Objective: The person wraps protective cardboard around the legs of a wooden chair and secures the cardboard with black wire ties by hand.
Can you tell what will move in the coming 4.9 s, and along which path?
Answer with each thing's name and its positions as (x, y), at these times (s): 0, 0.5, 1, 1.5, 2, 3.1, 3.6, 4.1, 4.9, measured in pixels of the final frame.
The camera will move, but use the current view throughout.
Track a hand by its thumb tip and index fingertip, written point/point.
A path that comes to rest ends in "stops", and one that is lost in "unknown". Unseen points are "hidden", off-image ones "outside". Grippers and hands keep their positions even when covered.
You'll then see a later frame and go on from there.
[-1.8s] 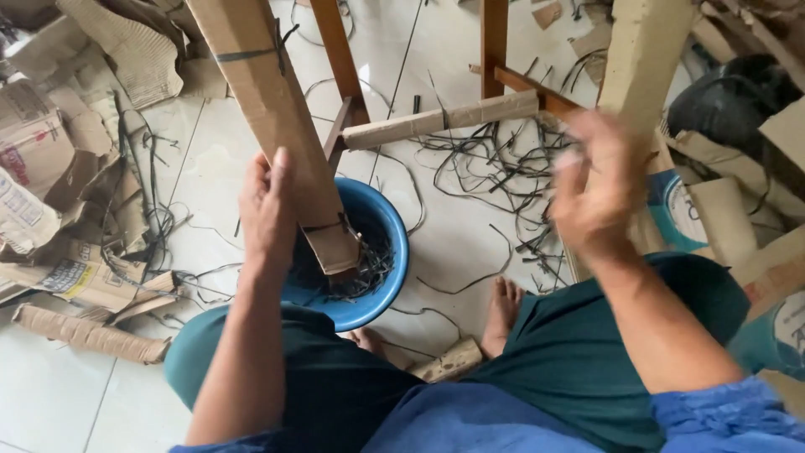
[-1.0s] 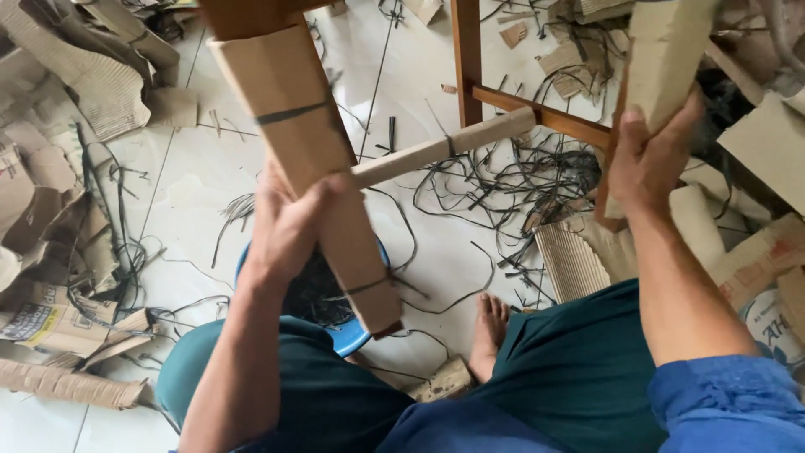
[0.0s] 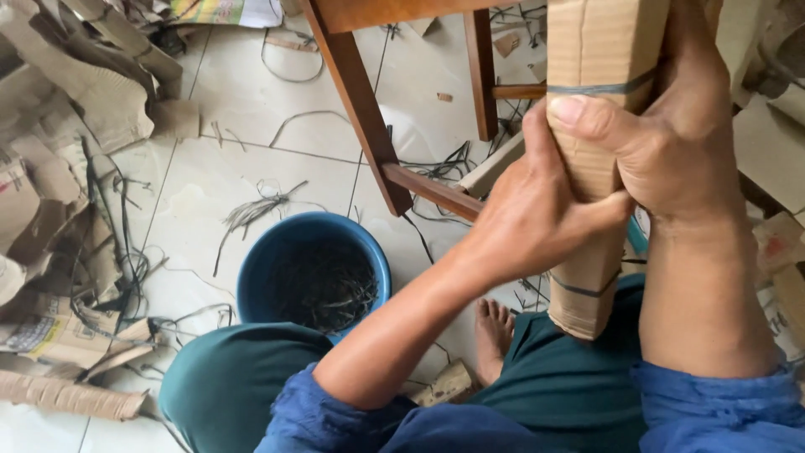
wooden chair: (503, 113) (534, 136) (529, 123) (500, 133) (508, 155) (526, 146) (524, 147) (522, 140) (519, 128)
blue plastic basin: (314, 282) (314, 282) (314, 282) (314, 282) (314, 282) (314, 282) (314, 282) (314, 282) (353, 202)
left hand: (627, 199)/(567, 115) (410, 143)/(392, 135) (411, 150)/(408, 154) (380, 179)/(379, 183) (379, 171)/(379, 185) (420, 164)/(411, 178) (433, 145)/(418, 161) (390, 249)/(354, 217) (400, 198)/(369, 177)
right hand: (564, 103)/outside (701, 85)/(661, 67) (683, 149)/(728, 31) (683, 188)/(694, 88) (765, 125)/(685, 88) unknown

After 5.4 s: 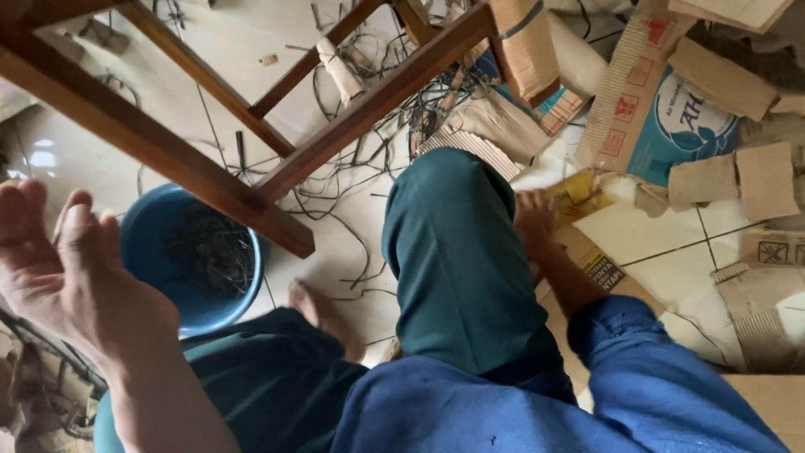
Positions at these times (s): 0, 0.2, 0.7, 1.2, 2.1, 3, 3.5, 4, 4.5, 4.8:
corrugated cardboard strip with yellow printed side: (576, 198) (602, 208) hidden (351, 230) (297, 227) (292, 228) (234, 274) (166, 186) (180, 242) (178, 263)
left hand: (84, 214)/(23, 195) (133, 203)/(85, 178) (332, 221)/(352, 184) (248, 240)/(254, 173) (259, 232)/(264, 216) (353, 225)/(335, 185) (314, 227)/(308, 227) (339, 244)/(326, 225) (356, 247)/(360, 230) (380, 273)/(386, 273)
right hand: (517, 212)/(516, 202) (553, 204)/(558, 214) outside (393, 249)/(387, 255) (437, 174)/(389, 137) (425, 158)/(390, 141) (406, 176)/(442, 117) (347, 258)/(340, 156) (387, 242)/(354, 161) (429, 191)/(362, 151)

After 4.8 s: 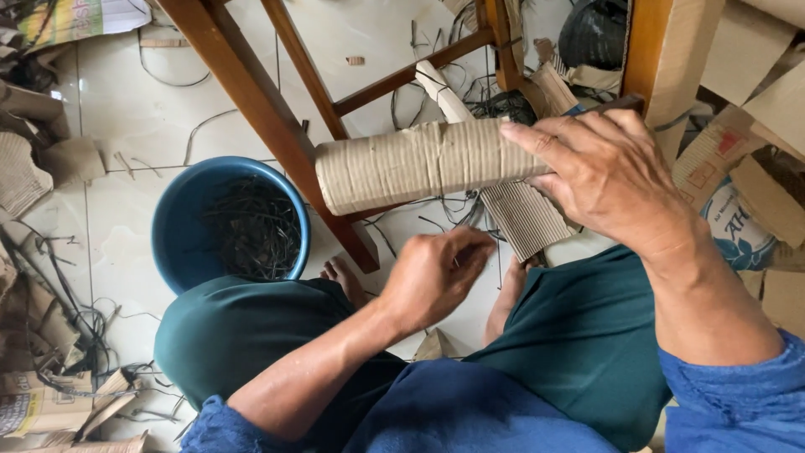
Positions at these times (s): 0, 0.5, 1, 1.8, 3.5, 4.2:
corrugated cardboard strip with yellow printed side: (453, 157) (482, 155) (481, 158) (483, 154) (497, 147) (499, 153)
left hand: (485, 246)/(485, 248) (449, 198)/(438, 147) (441, 188)/(446, 143) (433, 198)/(429, 153) (482, 189)/(469, 123) (404, 160)/(365, 181)
right hand: (540, 184)/(508, 125) (555, 169)/(497, 120) (494, 162)/(479, 143) (536, 128)/(532, 120) (492, 188)/(507, 114) (490, 262)/(481, 246)

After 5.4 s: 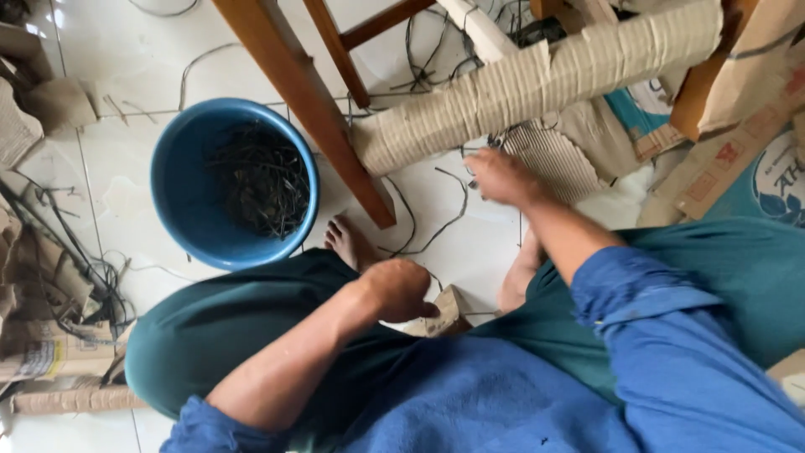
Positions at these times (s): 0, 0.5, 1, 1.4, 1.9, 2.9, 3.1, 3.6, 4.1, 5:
black wire tie: (410, 216) (410, 216) (415, 218) (418, 219) (423, 220) (574, 53) (600, 27) (619, 99) (584, 60) (556, 57)
thin black wire tie: (463, 186) (450, 180) (488, 154) (554, 112) (587, 152) (587, 152) (587, 152) (587, 152) (587, 152) hidden
left hand: (436, 308)/(414, 297) (458, 296)/(438, 288) (483, 193)/(472, 136) (465, 177)/(468, 156) (460, 151)/(477, 143) (436, 40)/(438, 79) (417, 16)/(418, 59) (588, 129)/(582, 99) (523, 82)/(513, 92) (545, 88)/(533, 91)
right hand: (478, 175)/(471, 169) (444, 179)/(455, 190) (488, 157)/(478, 154) (549, 128)/(543, 127) (411, 225)/(413, 229) (651, 103)/(641, 106) (708, 75)/(703, 79) (583, 114)/(588, 120) (593, 60)/(587, 44) (529, 104)/(533, 118)

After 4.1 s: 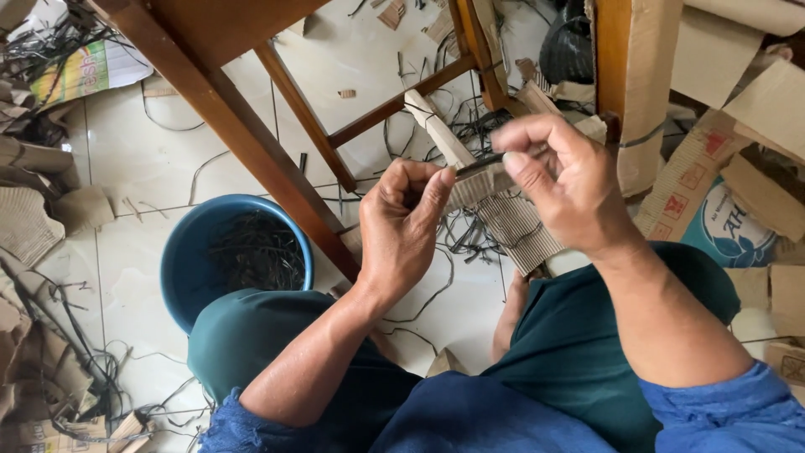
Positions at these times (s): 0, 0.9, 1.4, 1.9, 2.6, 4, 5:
black wire tie: (478, 165) (454, 165) (469, 176) (464, 173) (468, 170) (484, 185) (479, 195)
left hand: (451, 174)/(448, 181) (466, 179)/(461, 180) (472, 187)/(466, 192) (469, 181)/(462, 190) (476, 171)/(477, 176) (483, 192)/(484, 189) (455, 192)/(455, 210)
right hand: (503, 154)/(497, 143) (459, 190)/(465, 199) (468, 175)/(468, 182) (479, 168)/(468, 160) (480, 177)/(466, 163) (487, 157)/(483, 169) (498, 180)/(505, 202)

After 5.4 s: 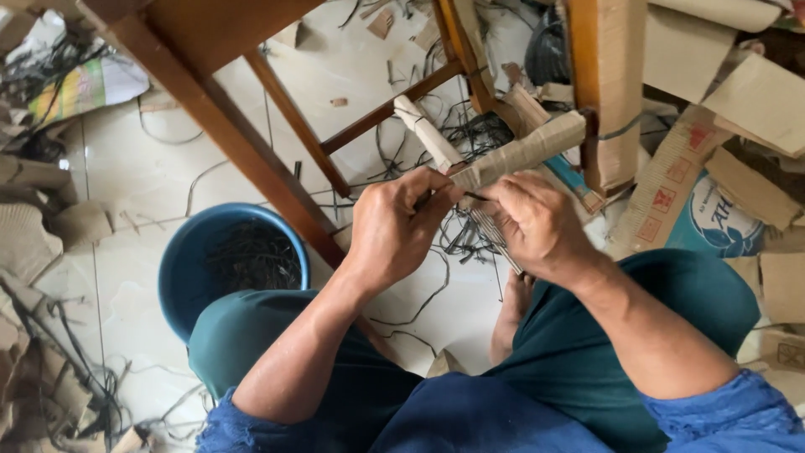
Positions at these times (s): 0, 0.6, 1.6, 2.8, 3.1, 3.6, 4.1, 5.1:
black wire tie: (472, 195) (551, 214) (533, 171) (544, 116) (512, 87) (546, 150) (593, 155) (557, 158)
left hand: (449, 191)/(449, 198) (535, 181)/(549, 143) (542, 147)/(548, 125) (535, 141)/(543, 138) (546, 141)/(549, 149) (562, 148)/(561, 152) (564, 161)/(574, 154) (541, 171)/(549, 162)
right hand: (478, 199)/(473, 198) (534, 248)/(520, 247) (538, 175)/(534, 178) (533, 148)/(531, 174) (537, 141)/(525, 154) (528, 165)/(529, 183) (567, 174)/(569, 176) (552, 167)/(554, 157)

